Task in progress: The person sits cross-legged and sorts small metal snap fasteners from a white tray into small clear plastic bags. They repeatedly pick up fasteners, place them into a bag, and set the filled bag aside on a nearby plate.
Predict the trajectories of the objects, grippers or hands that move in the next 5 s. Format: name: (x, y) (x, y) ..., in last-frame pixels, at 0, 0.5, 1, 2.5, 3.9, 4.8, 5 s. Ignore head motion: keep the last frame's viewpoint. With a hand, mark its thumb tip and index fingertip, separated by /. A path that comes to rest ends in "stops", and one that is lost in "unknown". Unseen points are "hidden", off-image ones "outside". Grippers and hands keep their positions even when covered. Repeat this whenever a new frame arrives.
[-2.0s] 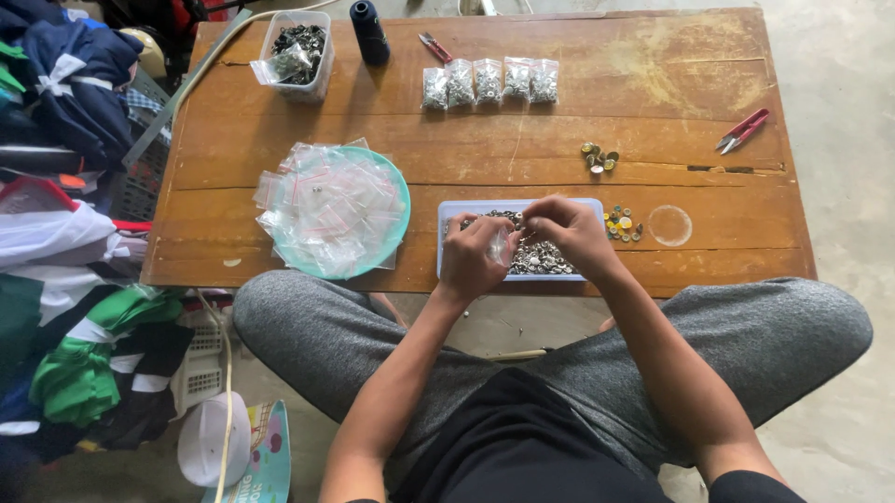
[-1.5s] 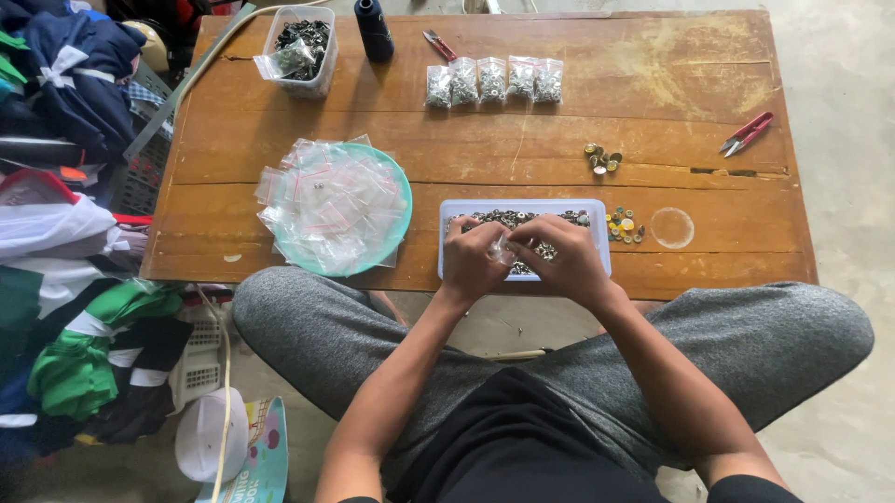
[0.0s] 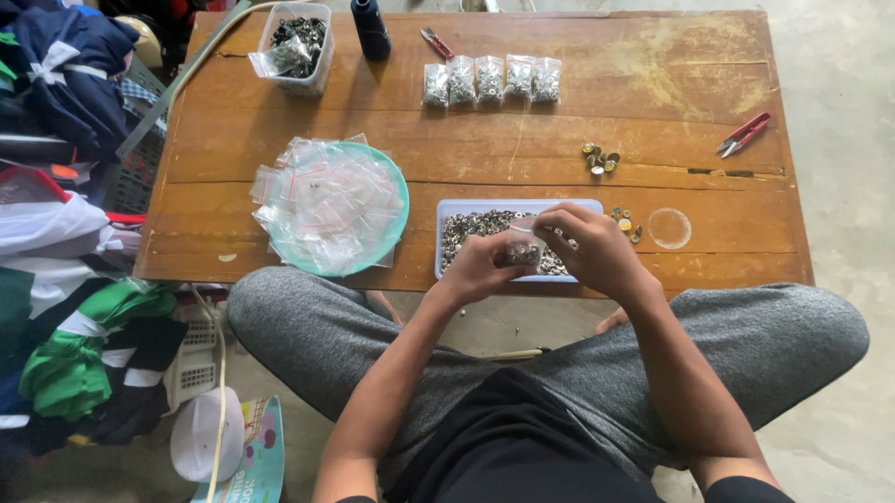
left hand: (538, 271)/(539, 242) (536, 260)/(523, 254) (540, 260)/(524, 264) (539, 260)/(523, 238) (539, 257)/(523, 246) stops
right hand: (540, 231)/(531, 224) (536, 239)/(525, 234) (532, 239)/(521, 232) (522, 253)/(526, 249) (540, 236)/(529, 225) (536, 237)/(532, 231) (531, 249)/(527, 241)

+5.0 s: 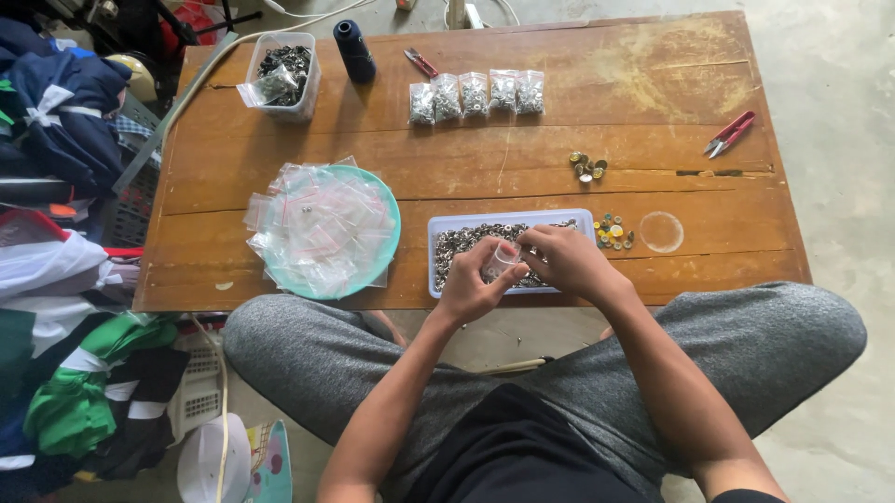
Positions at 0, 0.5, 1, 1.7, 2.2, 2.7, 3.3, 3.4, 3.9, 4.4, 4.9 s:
right hand: (524, 257)/(520, 249) (527, 264)/(519, 254) (528, 249)/(520, 247) (528, 256)/(523, 251) (540, 256)/(535, 250) (514, 254)/(510, 243) (519, 268)/(512, 246) (529, 267)/(520, 257) (526, 257)/(524, 248) (527, 241)/(522, 230) (520, 247)/(513, 229)

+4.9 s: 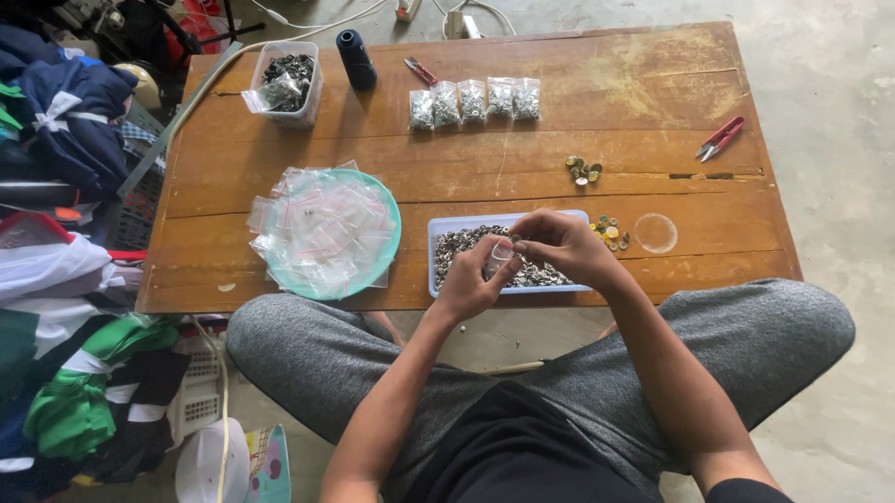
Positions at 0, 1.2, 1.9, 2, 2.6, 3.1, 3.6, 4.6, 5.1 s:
right hand: (516, 248)/(509, 230) (509, 252)/(503, 239) (520, 236)/(516, 230) (524, 241)/(521, 229) (527, 260)/(522, 252) (523, 237)/(527, 241) (509, 250)/(503, 243) (513, 252)/(502, 244) (524, 248)/(520, 237)

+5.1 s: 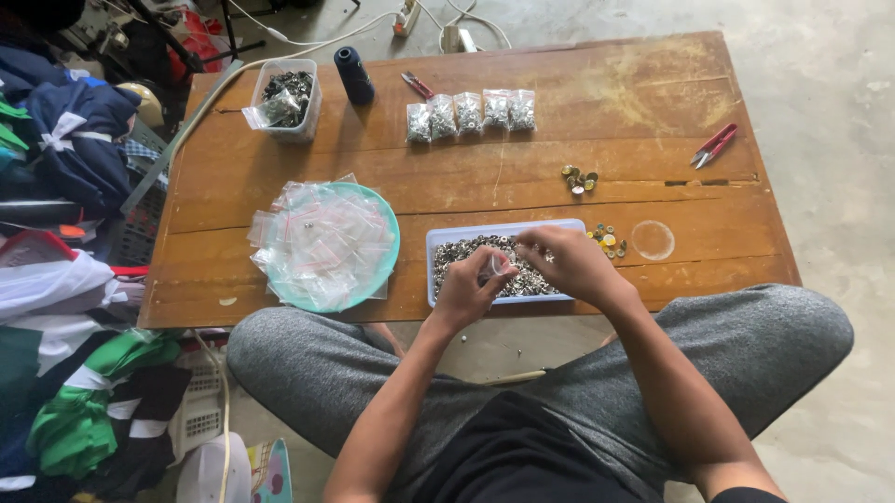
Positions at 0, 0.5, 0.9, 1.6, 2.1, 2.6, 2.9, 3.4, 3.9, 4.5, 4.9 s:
right hand: (522, 253)/(517, 242) (528, 279)/(519, 269) (528, 269)/(519, 265) (521, 242)/(510, 235) (515, 251)/(502, 244) (521, 240)/(505, 237) (513, 279)/(511, 261) (523, 264)/(512, 256) (517, 242)/(509, 233) (513, 256)/(500, 245) (508, 259)/(501, 249)

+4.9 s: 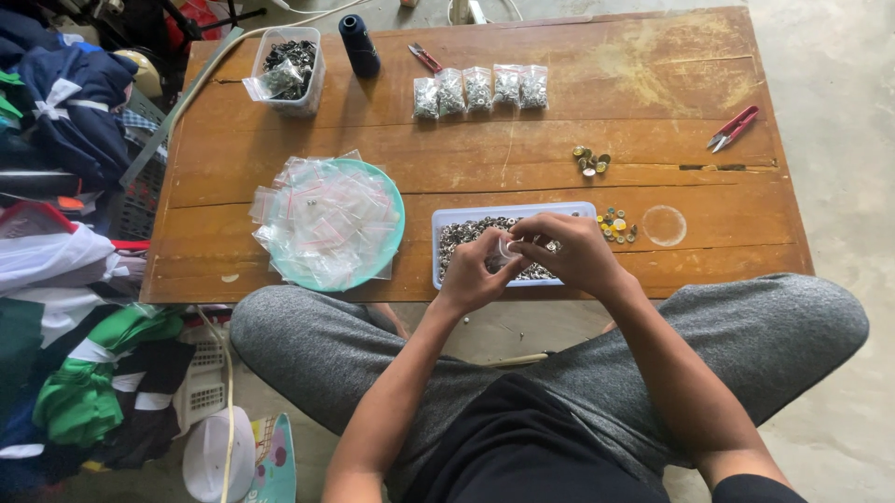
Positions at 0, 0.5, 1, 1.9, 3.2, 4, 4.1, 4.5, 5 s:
left hand: (530, 263)/(512, 248) (519, 264)/(517, 233) (519, 254)/(517, 225) (529, 253)/(523, 242) (529, 258)/(515, 248) (519, 250)/(505, 243) (520, 250)/(505, 243) (531, 257)/(512, 247) (535, 270)/(521, 253)
right hand: (516, 243)/(510, 233) (538, 226)/(532, 216) (534, 260)/(525, 250) (532, 253)/(527, 248) (529, 245)/(525, 245) (532, 240)/(523, 227) (533, 237)/(520, 225) (523, 236)/(514, 223) (509, 241)/(513, 237)

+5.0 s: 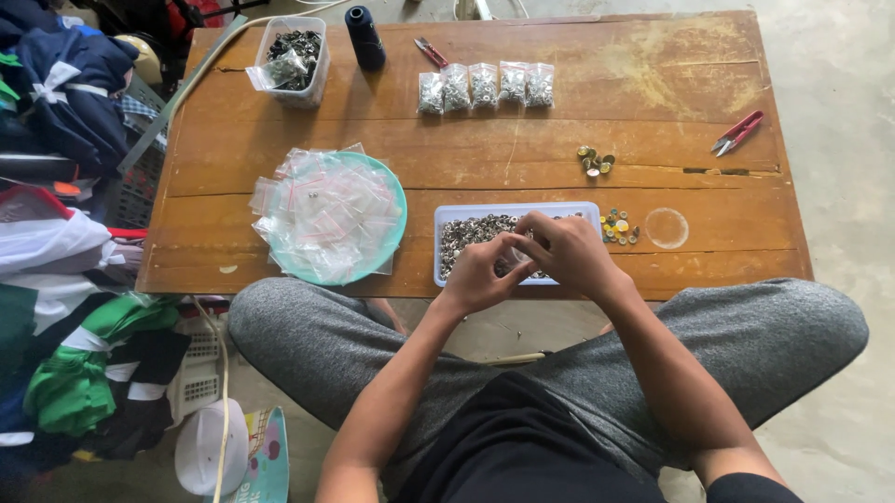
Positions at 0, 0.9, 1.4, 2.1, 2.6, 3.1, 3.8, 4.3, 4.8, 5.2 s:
small clear zip bag of metal snap fasteners: (510, 258) (504, 250) (498, 243) (507, 251) (509, 250) (499, 243) (498, 239) (506, 233) (510, 244) (506, 251)
left hand: (541, 267)/(528, 250) (532, 257)/(516, 253) (526, 246)/(506, 237) (535, 259)/(518, 240) (536, 259)/(519, 244) (528, 247)/(517, 239) (522, 250)/(504, 217) (522, 250)/(518, 226) (529, 254)/(524, 237) (532, 259)/(526, 239)
right hand: (515, 237)/(519, 234) (536, 250)/(522, 245) (527, 226)/(523, 220) (526, 238)/(512, 234) (531, 232)/(515, 224) (536, 226)/(520, 220) (536, 240)/(526, 237) (532, 213)/(527, 210) (527, 227)/(533, 223) (521, 240)/(519, 237)

